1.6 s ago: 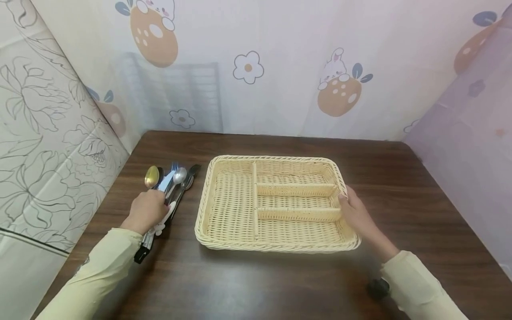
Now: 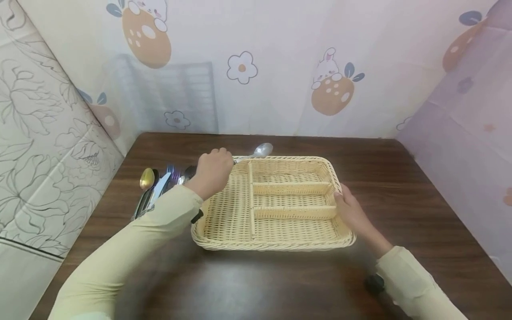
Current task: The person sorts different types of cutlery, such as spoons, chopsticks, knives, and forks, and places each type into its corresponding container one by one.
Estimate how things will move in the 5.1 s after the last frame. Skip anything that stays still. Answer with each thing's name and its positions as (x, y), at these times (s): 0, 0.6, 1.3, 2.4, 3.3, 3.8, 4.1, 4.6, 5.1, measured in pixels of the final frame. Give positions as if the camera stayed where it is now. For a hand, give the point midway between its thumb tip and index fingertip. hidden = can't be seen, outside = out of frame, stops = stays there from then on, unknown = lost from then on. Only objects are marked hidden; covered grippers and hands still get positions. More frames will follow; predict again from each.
silver spoon with dark handle: (239, 157) (269, 158) (289, 169) (286, 179) stops
dark metal fork: (189, 173) (189, 173) (189, 173) (189, 173) (189, 173) (189, 173) (177, 197) (173, 194) (174, 191)
left hand: (231, 167) (264, 161) (284, 171) (281, 178) (202, 169) (183, 196) (182, 195) (182, 192) (181, 190)

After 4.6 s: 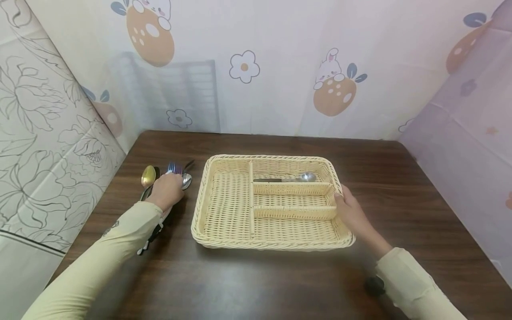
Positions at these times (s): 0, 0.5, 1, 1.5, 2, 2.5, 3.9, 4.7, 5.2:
dark metal fork: (174, 192) (174, 189) (179, 182) (201, 184) (220, 187) (220, 194) (222, 200) stops
left hand: (183, 190) (181, 188) (181, 182) (205, 183) (221, 189) (222, 195) (230, 199) (178, 204) (179, 205)

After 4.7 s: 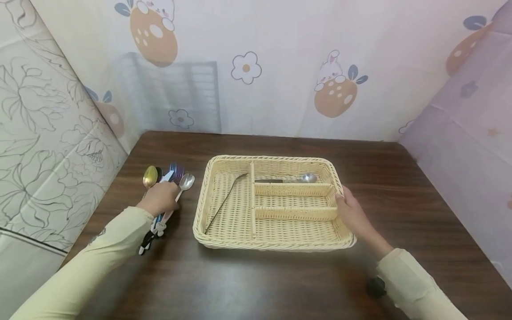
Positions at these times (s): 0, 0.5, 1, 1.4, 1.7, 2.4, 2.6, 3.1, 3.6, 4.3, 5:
silver spoon with white handle: (175, 200) (176, 200) (177, 198) (176, 188) (180, 181) (200, 170) (208, 170) (226, 168) (242, 164) (267, 164) (292, 169)
left hand: (180, 204) (180, 205) (182, 202) (182, 189) (187, 181) (202, 175) (207, 174) (224, 173) (240, 169) (266, 170) (293, 173)

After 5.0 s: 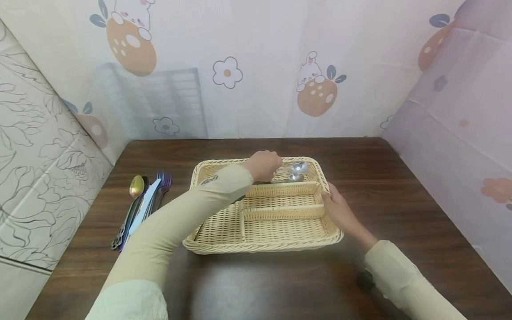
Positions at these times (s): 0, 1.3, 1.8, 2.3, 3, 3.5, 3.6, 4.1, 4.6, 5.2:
silver spoon with white handle: (278, 169) (283, 179) (282, 180) (277, 180) stops
purple metal fork: (159, 197) (159, 197) (159, 197) (159, 197) (159, 197) (148, 207) (149, 206) (150, 204) (163, 201) (178, 197)
left hand: (279, 173) (283, 179) (278, 179) (220, 167) (160, 202) (161, 202) (161, 203) (164, 194) (175, 191) (193, 187)

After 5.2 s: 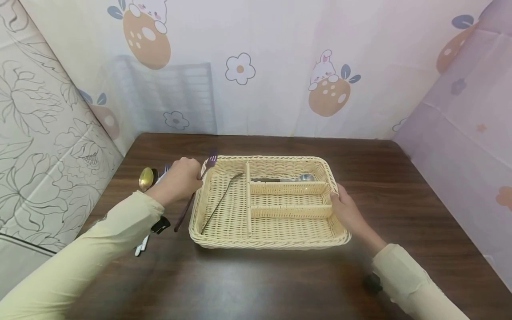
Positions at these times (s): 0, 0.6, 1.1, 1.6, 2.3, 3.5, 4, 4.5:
purple metal fork: (194, 192) (218, 188) (223, 195) (222, 198) (222, 202) stops
light blue knife: (158, 188) (158, 188) (158, 188) (158, 188) (158, 188) (158, 188) (158, 188) (149, 197)
left hand: (202, 182) (224, 179) (230, 186) (232, 191) (234, 195) (175, 178) (151, 197) (155, 201)

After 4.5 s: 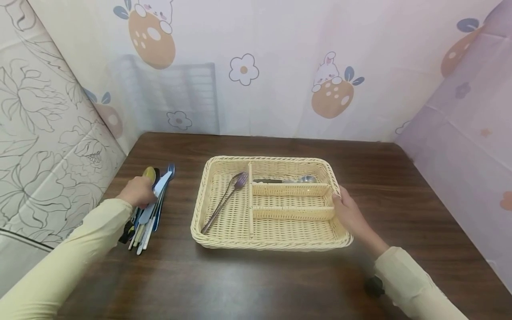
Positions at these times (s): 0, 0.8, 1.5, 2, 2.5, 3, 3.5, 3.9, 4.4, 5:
light blue knife: (154, 196) (154, 195) (162, 181) (191, 172) (224, 175) (257, 184) (287, 205) (299, 223) (297, 229) (296, 230)
left hand: (158, 200) (158, 198) (167, 186) (199, 175) (226, 178) (259, 188) (288, 208) (301, 223) (306, 229) (301, 230)

